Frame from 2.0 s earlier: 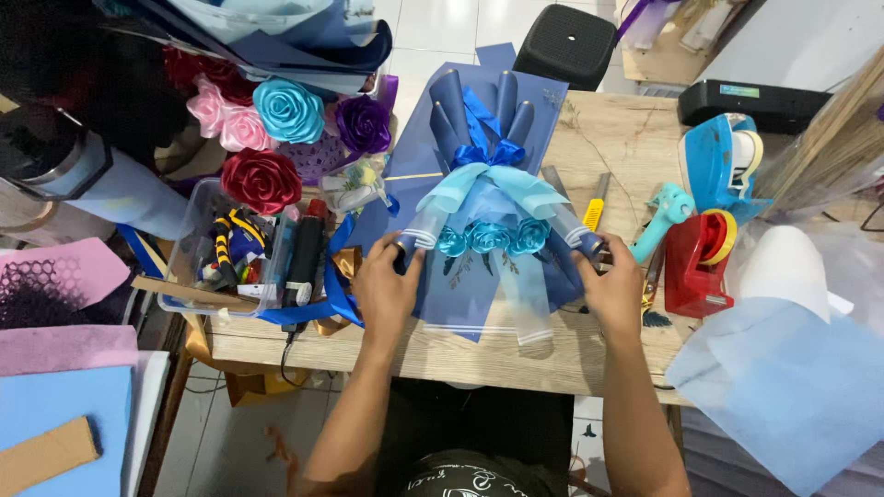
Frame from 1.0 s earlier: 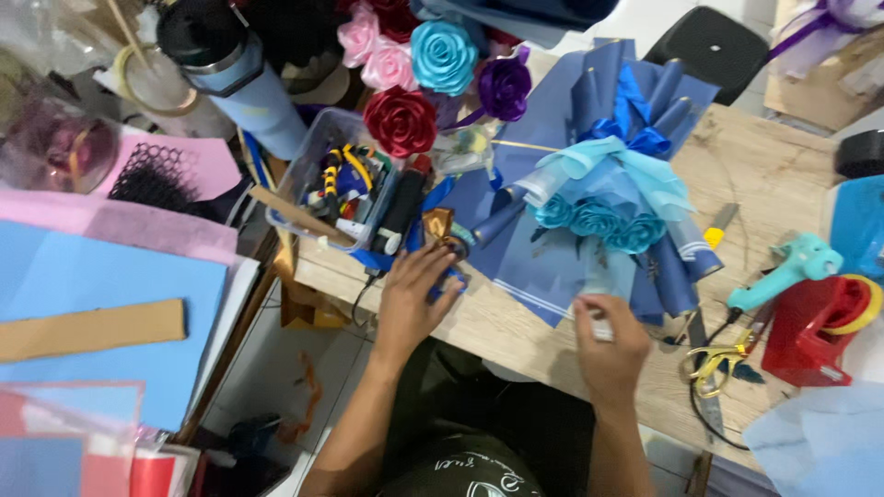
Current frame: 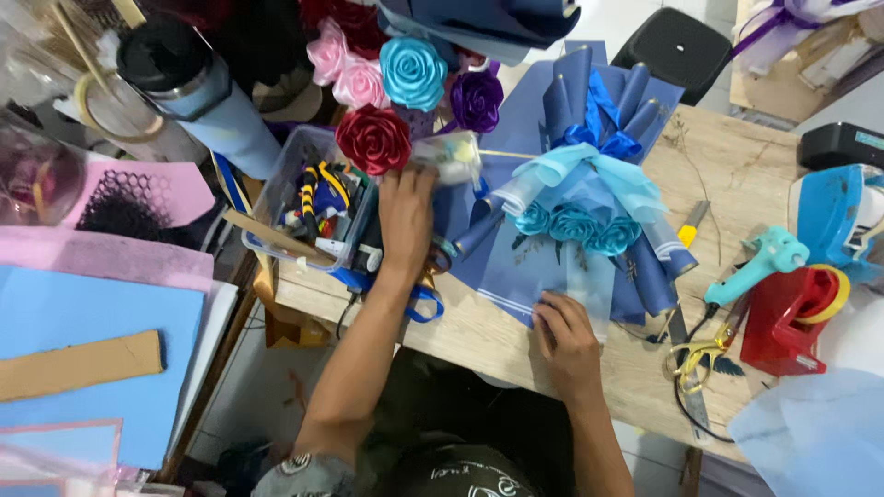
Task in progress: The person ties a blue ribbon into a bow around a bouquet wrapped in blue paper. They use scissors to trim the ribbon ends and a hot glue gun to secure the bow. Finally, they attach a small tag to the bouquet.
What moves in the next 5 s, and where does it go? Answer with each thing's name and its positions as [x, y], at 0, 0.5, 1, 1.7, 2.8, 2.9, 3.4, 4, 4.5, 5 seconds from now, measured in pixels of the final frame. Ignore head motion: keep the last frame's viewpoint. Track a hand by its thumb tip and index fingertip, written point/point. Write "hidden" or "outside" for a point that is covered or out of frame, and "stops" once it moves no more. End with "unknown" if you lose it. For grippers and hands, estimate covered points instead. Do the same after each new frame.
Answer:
small clear plastic box of labels: [449, 156] [487, 296] [475, 303] [471, 309] [470, 312] [471, 312] [468, 313] [465, 310] [455, 308] [408, 295]
small blue ribbon scrap: hidden hidden [624, 311] [624, 330] stops
left hand: [428, 180]/[434, 173] [463, 318]/[468, 311] [478, 334]/[461, 291] [466, 342]/[453, 280] [459, 345]/[454, 274] [458, 344]/[453, 272] [453, 342]/[456, 271] [450, 341]/[440, 260] [447, 335]/[434, 261] [421, 314]/[391, 287]
right hand: [534, 314]/[535, 307] [507, 329]/[494, 319] [635, 317]/[640, 301] [632, 338]/[653, 331] [485, 348]/[479, 333] [483, 348]/[478, 332] [482, 339]/[478, 328] [442, 339]/[441, 320] [474, 297]/[471, 284] [417, 273]/[423, 276]

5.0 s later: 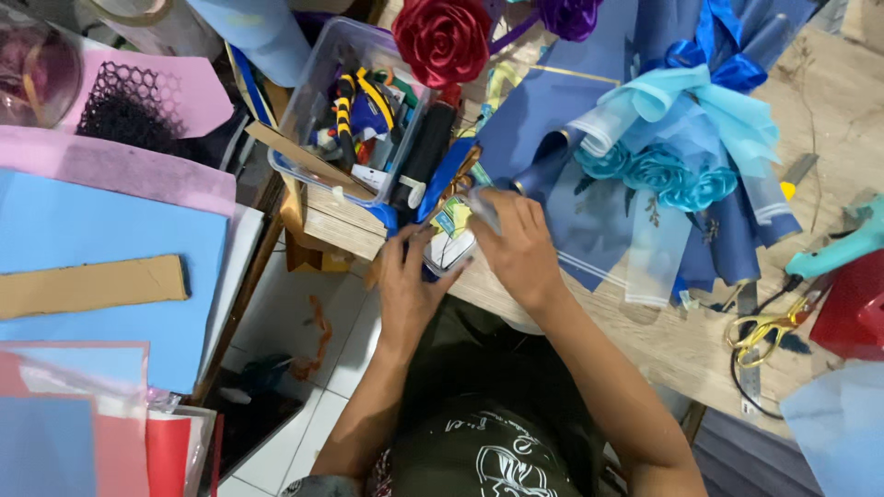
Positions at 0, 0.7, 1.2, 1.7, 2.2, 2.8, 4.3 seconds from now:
small clear printed sticker tag: hidden hidden [456, 246] [476, 218] [543, 245] [649, 278] [623, 292]
white sticker backing strip: hidden hidden hidden hidden [542, 245] [646, 278] [636, 295]
left hand: [465, 261]/[435, 228] [463, 255]/[430, 226] [479, 272]/[432, 236] [457, 250]/[438, 230] [532, 240]/[532, 234] [645, 285]/[653, 268] [649, 307]/[645, 303]
right hand: [470, 216]/[476, 220] [445, 232]/[459, 236] [484, 230]/[466, 226] [477, 210]/[481, 195] [553, 248]/[559, 239] [648, 280]/[655, 276] [640, 302]/[650, 288]

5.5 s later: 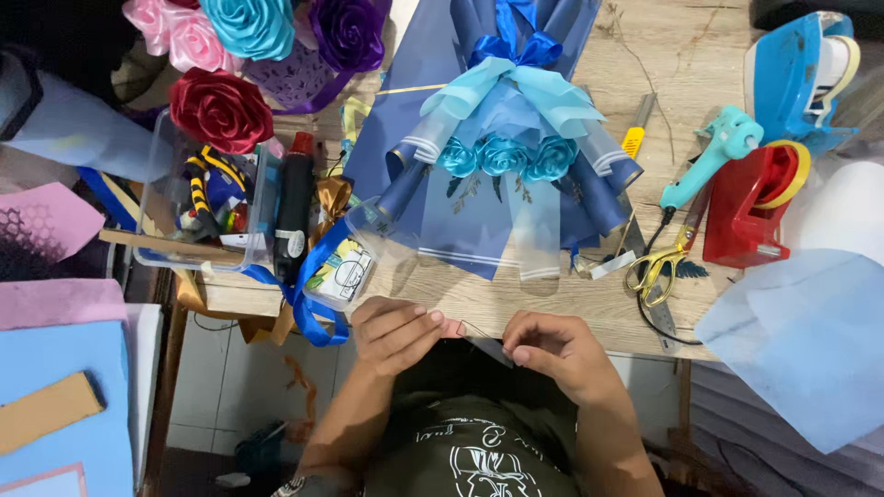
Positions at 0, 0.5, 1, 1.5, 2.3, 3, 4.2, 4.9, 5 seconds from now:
small clear printed sticker tag: [486, 342] [520, 322] [498, 295] [472, 251] stops
left hand: [458, 317]/[445, 327] [451, 317]/[439, 291] [451, 262]/[468, 270] [453, 248]/[448, 249] [454, 238]/[446, 246] [453, 240]/[446, 248] [452, 238]/[445, 243] [450, 268]/[444, 225] [450, 268]/[441, 224]
right hand: [511, 350]/[506, 354] [533, 336]/[539, 340] [519, 303]/[526, 308] [499, 253]/[503, 254] [497, 246]/[503, 248] [497, 248]/[503, 249] [497, 249]/[504, 246] [492, 275]/[474, 238] [508, 278]/[486, 244]

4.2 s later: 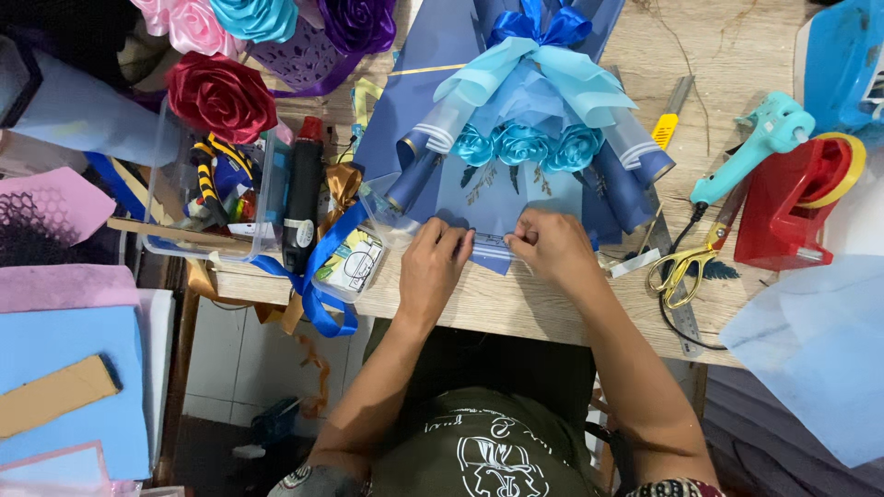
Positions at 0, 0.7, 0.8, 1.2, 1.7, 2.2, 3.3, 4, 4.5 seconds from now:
white sticker backing strip: [634, 262] [634, 262] [634, 262] [631, 266] [628, 270] hidden [630, 295] stops
small blue ribbon scrap: hidden hidden hidden hidden [596, 271] [623, 257] hidden hidden [670, 256]
left hand: [469, 233]/[461, 238] [466, 264]/[461, 221] [466, 266]/[457, 220] [426, 274]/[421, 254] [407, 220]/[405, 216] [385, 210]/[382, 221] [410, 219]/[386, 175] [420, 221]/[389, 173] [413, 229]/[389, 184]
right hand: [515, 244]/[523, 242] [509, 272]/[492, 234] [526, 276]/[504, 241] [609, 273]/[618, 261] [595, 275]/[603, 278] [633, 264]/[637, 257] [651, 271]/[640, 261] [755, 205]/[747, 187] [796, 222]/[787, 196]

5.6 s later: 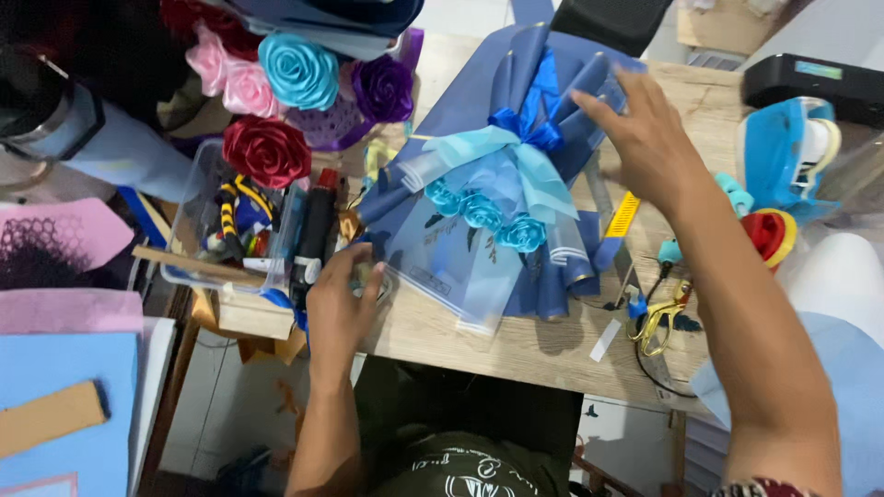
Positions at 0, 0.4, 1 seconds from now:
blue paper-wrapped rose bouquet: [500, 179] [500, 185] [662, 105]
long blue satin ribbon: [294, 306] [279, 298] [316, 304]
left hand: [378, 268]/[370, 247] [352, 274]/[345, 256] [388, 282]/[384, 263]
right hand: [605, 174]/[577, 94] [563, 119]/[499, 117] [677, 197]/[779, 131]

